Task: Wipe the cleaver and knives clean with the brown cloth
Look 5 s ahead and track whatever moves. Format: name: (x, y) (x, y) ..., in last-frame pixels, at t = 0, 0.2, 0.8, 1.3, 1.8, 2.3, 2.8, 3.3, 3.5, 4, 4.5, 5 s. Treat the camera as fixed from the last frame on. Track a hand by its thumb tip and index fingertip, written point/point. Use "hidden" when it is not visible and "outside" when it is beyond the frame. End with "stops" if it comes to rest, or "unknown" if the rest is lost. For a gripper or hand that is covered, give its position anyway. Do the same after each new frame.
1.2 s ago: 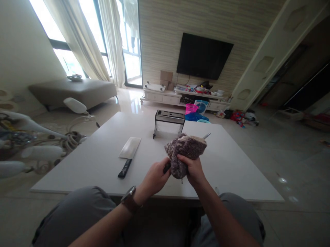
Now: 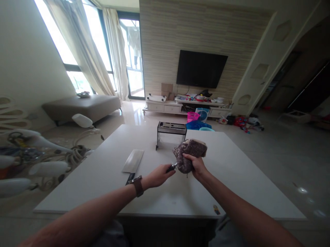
brown fluffy cloth: (189, 153) (189, 152) (197, 147) (182, 157) (200, 147) (198, 150) (183, 159) (201, 148) (196, 152) (180, 161) (203, 147) (179, 161)
black-handled honing steel: (183, 160) (182, 160) (177, 160) (178, 160) (180, 162) (179, 164) (177, 165) (182, 163) (179, 164) (176, 165) (180, 164) (176, 163)
left hand: (175, 171)/(171, 175) (175, 170)/(171, 174) (169, 167)/(166, 173) (173, 170)/(173, 177) (173, 170)/(170, 176) (173, 174)/(170, 175) (173, 175)/(176, 173) (175, 173)/(172, 176) (172, 173)/(169, 175) (170, 174)/(172, 172) (173, 172)/(170, 174) (172, 169)/(170, 176)
right hand: (183, 154)/(185, 149) (184, 153)/(186, 148) (192, 148)/(194, 144) (175, 159)/(179, 152) (195, 145)/(198, 141) (193, 148)/(195, 145) (177, 161)/(180, 154) (196, 146)/(198, 143) (192, 150)/(193, 148) (174, 162)/(177, 156) (199, 145)/(201, 142) (176, 161)/(177, 154)

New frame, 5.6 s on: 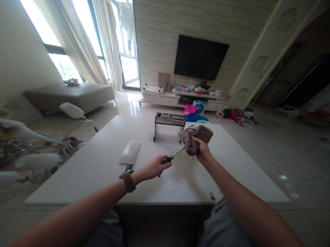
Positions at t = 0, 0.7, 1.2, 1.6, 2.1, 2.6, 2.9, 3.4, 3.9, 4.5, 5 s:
brown fluffy cloth: (195, 137) (181, 148) (179, 149) (199, 139) (176, 151) (186, 146) (197, 139) (176, 154) (196, 139) (177, 153) (188, 143)
black-handled honing steel: (178, 152) (177, 152) (175, 154) (174, 153) (174, 154) (177, 154) (172, 157) (173, 156) stops
left hand: (174, 163)/(170, 165) (172, 160)/(169, 165) (170, 163)/(167, 168) (165, 158)/(165, 163) (169, 161)/(167, 166) (171, 165)/(167, 167) (166, 165)/(163, 168) (169, 163)/(163, 169) (169, 160)/(168, 166) (170, 163)/(166, 170) (170, 162)/(166, 166)
right hand: (191, 138)/(192, 135) (177, 148)/(179, 143) (174, 151)/(177, 146) (193, 138)/(197, 135) (173, 152)/(175, 146) (180, 146)/(183, 142) (192, 139)/(195, 136) (170, 156)/(173, 148) (191, 139)/(194, 136) (172, 155)/(175, 149) (182, 144)/(185, 140)

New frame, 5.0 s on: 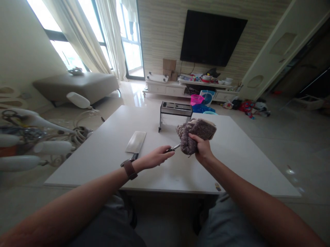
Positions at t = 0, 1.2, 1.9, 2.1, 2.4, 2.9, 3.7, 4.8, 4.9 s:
brown fluffy cloth: (195, 134) (188, 139) (201, 132) (186, 141) (186, 142) (209, 129) (187, 142) (199, 136) (190, 142)
black-handled honing steel: (180, 145) (182, 145) (182, 146) (182, 147) (182, 146) (184, 147) stops
left hand: (176, 152)/(172, 156) (179, 149)/(175, 157) (177, 151)/(176, 160) (177, 152)/(174, 161) (177, 152)/(173, 158) (179, 153)/(177, 159) (178, 153)/(174, 159) (180, 154)/(177, 160) (181, 155)/(176, 161)
right hand: (189, 135)/(192, 131) (184, 140)/(187, 135) (197, 131)/(198, 128) (183, 142)/(184, 136) (180, 144)/(183, 137) (205, 127)/(208, 124) (181, 144)/(185, 138) (191, 137)/(194, 132) (185, 142)/(188, 137)

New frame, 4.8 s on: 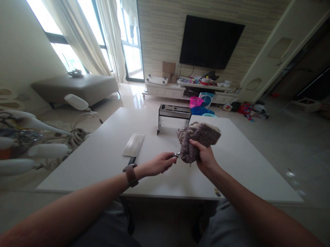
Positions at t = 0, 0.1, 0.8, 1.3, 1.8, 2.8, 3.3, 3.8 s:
brown fluffy cloth: (197, 139) (189, 145) (205, 135) (204, 136) (185, 148) (188, 143) (185, 143) (176, 146)
black-handled honing steel: (185, 150) (184, 151) (184, 150) (183, 151) (180, 152) (181, 149) (182, 150) (174, 157)
left hand: (178, 158)/(175, 164) (179, 160)/(174, 165) (179, 161)/(175, 162) (177, 157)/(176, 164) (174, 162)/(175, 161) (174, 157)/(171, 162) (167, 149)/(168, 156) (173, 151)/(176, 153)
right hand: (190, 141)/(193, 135) (183, 146)/(186, 140) (198, 134)/(201, 131) (197, 136)/(200, 131) (179, 149)/(182, 143) (184, 143)/(186, 138) (183, 144)/(182, 142) (179, 147)/(176, 145)

